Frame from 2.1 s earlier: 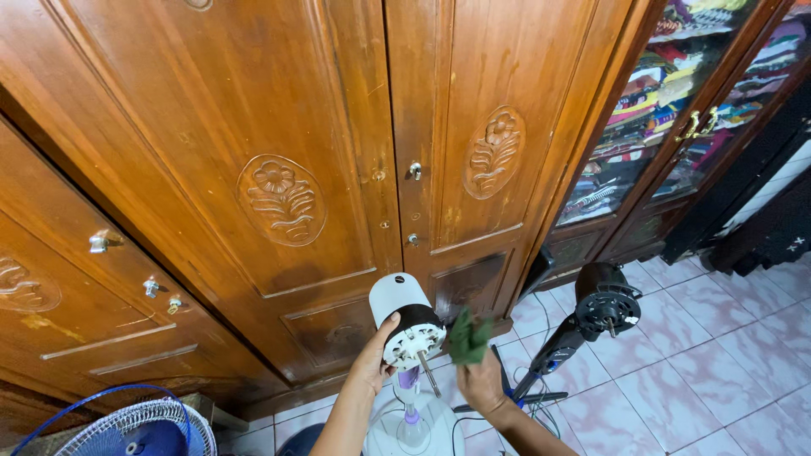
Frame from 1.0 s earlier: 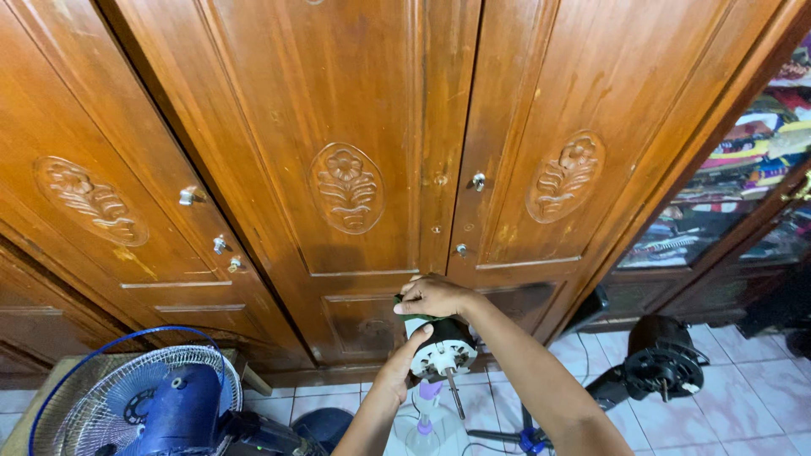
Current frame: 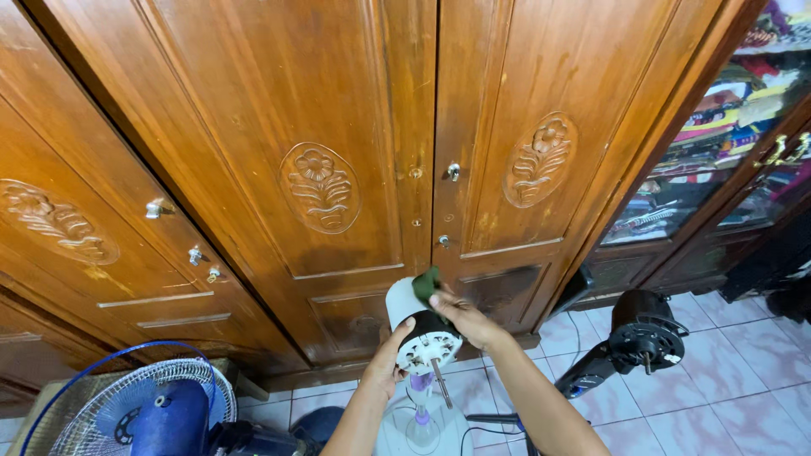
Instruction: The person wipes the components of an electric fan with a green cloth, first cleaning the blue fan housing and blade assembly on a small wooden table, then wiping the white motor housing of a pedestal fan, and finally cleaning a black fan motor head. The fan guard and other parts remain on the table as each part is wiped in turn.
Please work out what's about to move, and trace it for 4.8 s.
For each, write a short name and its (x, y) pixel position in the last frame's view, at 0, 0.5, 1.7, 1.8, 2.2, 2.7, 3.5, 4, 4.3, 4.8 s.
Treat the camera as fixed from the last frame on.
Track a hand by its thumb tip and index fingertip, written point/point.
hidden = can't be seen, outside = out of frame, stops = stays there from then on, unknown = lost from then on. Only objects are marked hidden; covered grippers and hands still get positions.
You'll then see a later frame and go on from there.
green cloth: (427, 286) (400, 303) (397, 313) (394, 322) (379, 303) (389, 335) (393, 284) (388, 355) (421, 303) (421, 325)
left hand: (409, 323)/(409, 327) (391, 322)/(364, 305) (392, 319)/(410, 319) (395, 329)/(406, 327) (411, 307)/(395, 291) (386, 343)/(398, 347) (395, 301)/(397, 290) (382, 350)/(384, 336) (429, 319)/(422, 285) (401, 322)/(394, 291)
right hand: (434, 298)/(422, 295) (404, 303)/(398, 302) (432, 306)/(428, 282) (430, 309)/(425, 284) (431, 308)/(428, 283) (432, 311)/(428, 287) (437, 314)/(434, 289) (435, 313)/(430, 289) (465, 295)/(456, 283) (424, 324)/(425, 301)

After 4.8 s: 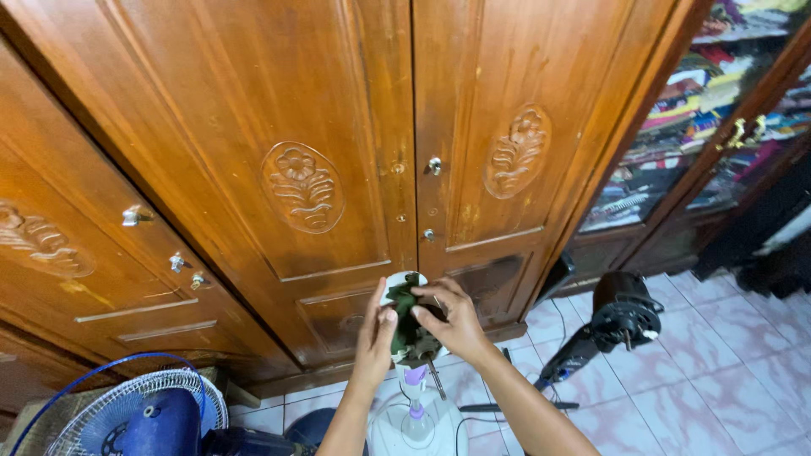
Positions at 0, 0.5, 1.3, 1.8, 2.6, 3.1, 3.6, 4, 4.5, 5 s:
green cloth: (411, 317) (404, 292) (410, 302) (444, 320) (444, 363) (402, 375) (479, 340) (431, 331) (410, 319) (399, 343)
left hand: (390, 315)/(383, 285) (400, 317)/(376, 291) (401, 319)/(373, 291) (414, 315)/(383, 287) (427, 313)/(388, 283) (426, 316)/(395, 285) (423, 311)/(390, 281) (413, 309)/(381, 283) (398, 307)/(373, 289) (364, 326)/(377, 324)
right hand: (413, 315)/(414, 293) (426, 293)/(419, 285) (426, 310)/(423, 312) (451, 340)/(450, 333) (422, 369)/(428, 357) (412, 396)/(402, 376) (469, 358)/(484, 346) (445, 352)/(438, 339) (404, 349)/(398, 335) (399, 382)/(401, 378)

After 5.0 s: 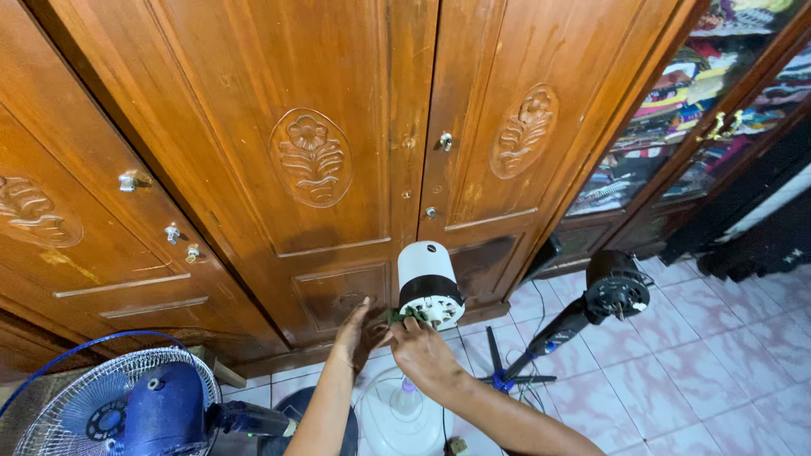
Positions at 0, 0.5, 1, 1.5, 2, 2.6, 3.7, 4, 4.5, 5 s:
green cloth: (405, 315) (428, 301) (412, 357) (414, 344) (455, 305) (419, 261) (463, 316) (491, 323) (489, 397) (579, 417)
left hand: (367, 300)/(378, 298) (374, 312)/(378, 300) (389, 304)/(400, 302) (376, 308)/(385, 310) (406, 321)/(393, 291) (402, 325)/(394, 301) (404, 323)/(393, 296) (387, 332)/(378, 308) (484, 409)/(475, 356) (560, 418)/(560, 401)
right hand: (407, 351)/(407, 348) (451, 320)/(444, 306) (424, 374)/(422, 364) (426, 355)/(422, 350) (448, 330)/(449, 322) (438, 270)/(433, 262) (464, 310)/(462, 306) (507, 317)/(502, 314) (501, 377)/(494, 378) (604, 408)/(602, 419)

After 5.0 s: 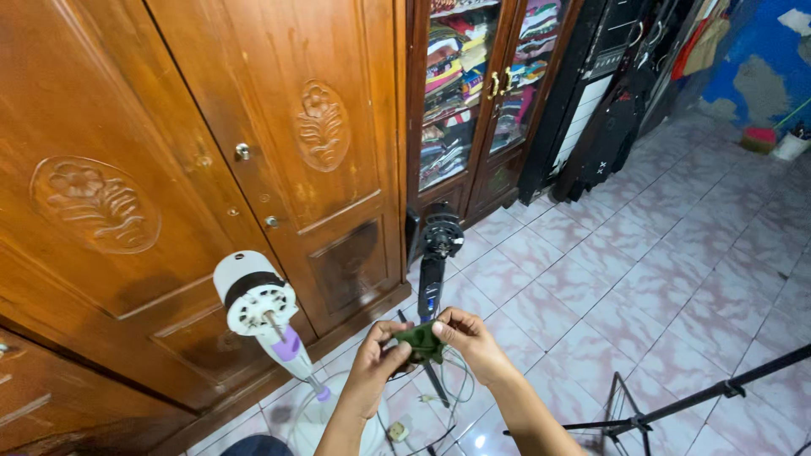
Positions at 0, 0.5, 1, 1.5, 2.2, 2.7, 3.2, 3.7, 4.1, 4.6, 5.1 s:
green cloth: (419, 342) (436, 344) (436, 340) (444, 361) (475, 289) (437, 244) (429, 244) (435, 240) (445, 258) (433, 229) (410, 266)
left hand: (404, 349)/(403, 336) (415, 337)/(410, 335) (424, 341)/(424, 333) (425, 355)/(424, 355) (420, 295)/(421, 294) (413, 254)/(410, 247) (408, 266)/(404, 262) (410, 266)/(407, 262) (411, 264)/(408, 260) (417, 264)/(414, 262) (398, 266)/(399, 261)
right hand: (436, 326)/(438, 336) (438, 357)/(440, 312) (463, 327)/(455, 329) (453, 331)/(448, 337) (479, 264)/(476, 271) (428, 230)/(427, 234) (459, 245)/(434, 244) (463, 248)/(438, 247) (462, 248)/(438, 256) (451, 243)/(426, 248) (412, 218)/(398, 241)

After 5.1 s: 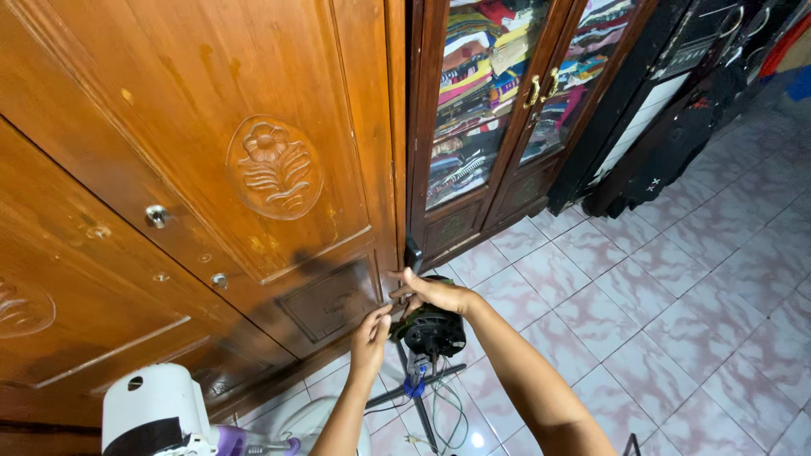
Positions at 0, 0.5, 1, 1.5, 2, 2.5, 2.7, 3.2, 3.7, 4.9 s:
green cloth: (400, 327) (417, 302) (434, 287) (402, 332) (410, 324) (424, 328) (412, 343) (431, 278) (417, 371) (395, 329)
left hand: (388, 317)/(391, 307) (409, 309)/(420, 308) (420, 292)/(427, 285) (408, 348)/(409, 341) (413, 340)/(413, 338) (422, 336)/(421, 332) (412, 347)/(411, 339) (427, 280)/(427, 273) (404, 345)/(407, 348) (399, 336)/(397, 333)
right hand: (406, 271)/(391, 287) (453, 320)/(451, 304) (448, 323)/(443, 311) (447, 320)/(443, 313) (448, 317)/(444, 310) (443, 316)/(440, 309) (442, 314)/(439, 308) (444, 331)/(439, 323) stops

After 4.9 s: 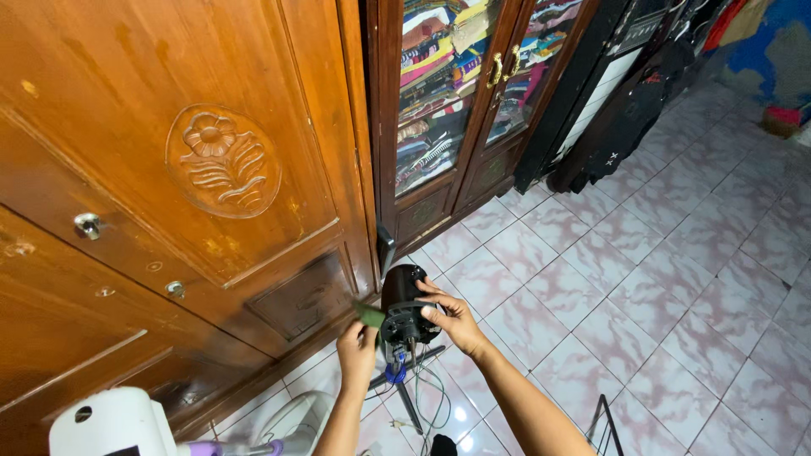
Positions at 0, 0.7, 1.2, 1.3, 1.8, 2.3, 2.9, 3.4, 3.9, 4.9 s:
green cloth: (371, 317) (367, 320) (398, 300) (397, 300) (430, 305) (373, 293) (425, 290) (425, 299) (437, 313) (425, 310)
left hand: (376, 323)/(374, 320) (369, 318)/(366, 323) (392, 303)/(386, 288) (390, 303)/(384, 285) (385, 312)/(380, 299) (391, 316)/(385, 309) (385, 311)/(382, 305) (385, 319)/(381, 314) (384, 310)/(378, 304) (387, 295)/(380, 289)
right hand: (424, 310)/(416, 301) (425, 297)/(414, 292) (409, 295)/(409, 291) (412, 294)/(413, 294) (437, 296)/(432, 291) (381, 288)/(372, 285) (429, 291)/(426, 291) (419, 287)/(418, 280) (431, 294)/(427, 294) (429, 320)/(432, 309)

